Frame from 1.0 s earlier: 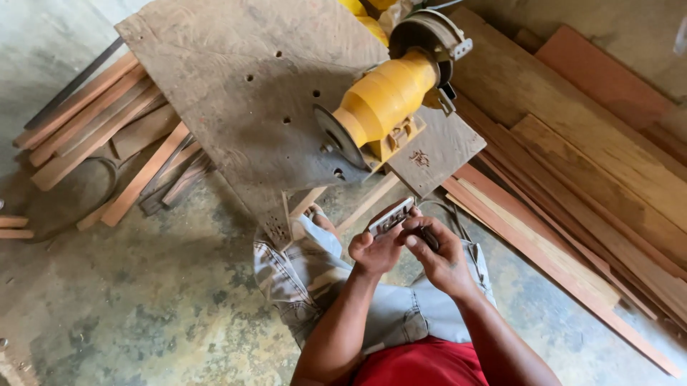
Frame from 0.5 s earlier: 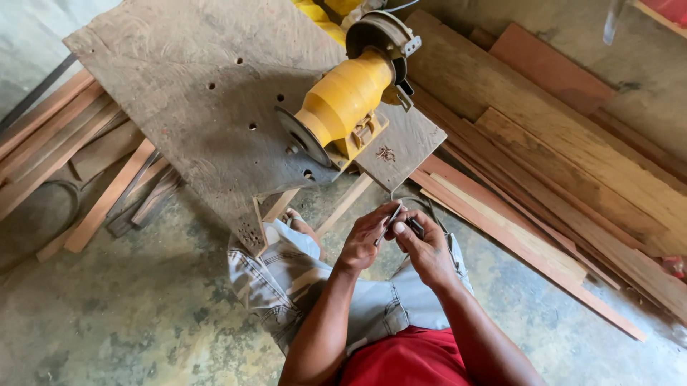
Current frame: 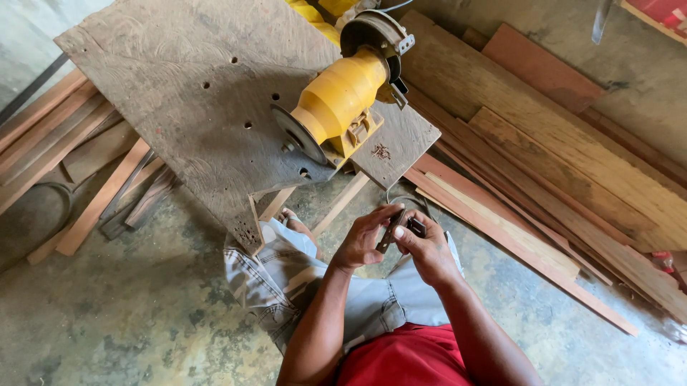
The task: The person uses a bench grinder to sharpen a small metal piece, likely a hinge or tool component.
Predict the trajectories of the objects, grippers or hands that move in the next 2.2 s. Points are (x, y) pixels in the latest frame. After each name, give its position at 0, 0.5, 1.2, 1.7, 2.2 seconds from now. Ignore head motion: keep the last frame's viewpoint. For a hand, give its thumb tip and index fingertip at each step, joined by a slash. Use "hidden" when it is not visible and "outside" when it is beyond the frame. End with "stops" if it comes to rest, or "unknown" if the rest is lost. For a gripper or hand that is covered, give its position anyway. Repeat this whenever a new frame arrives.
small flat metal piece with holes: (390, 231) (357, 209) (341, 193) (330, 185) (319, 182)
left hand: (382, 259)/(400, 207) (377, 231)/(344, 185) (357, 206)/(316, 177) (348, 194)/(305, 172) (338, 189)/(290, 171)
right hand: (397, 229)/(397, 230) (379, 243)/(377, 223) (366, 205)/(365, 204) (352, 194)/(353, 192) (340, 188)/(341, 184)

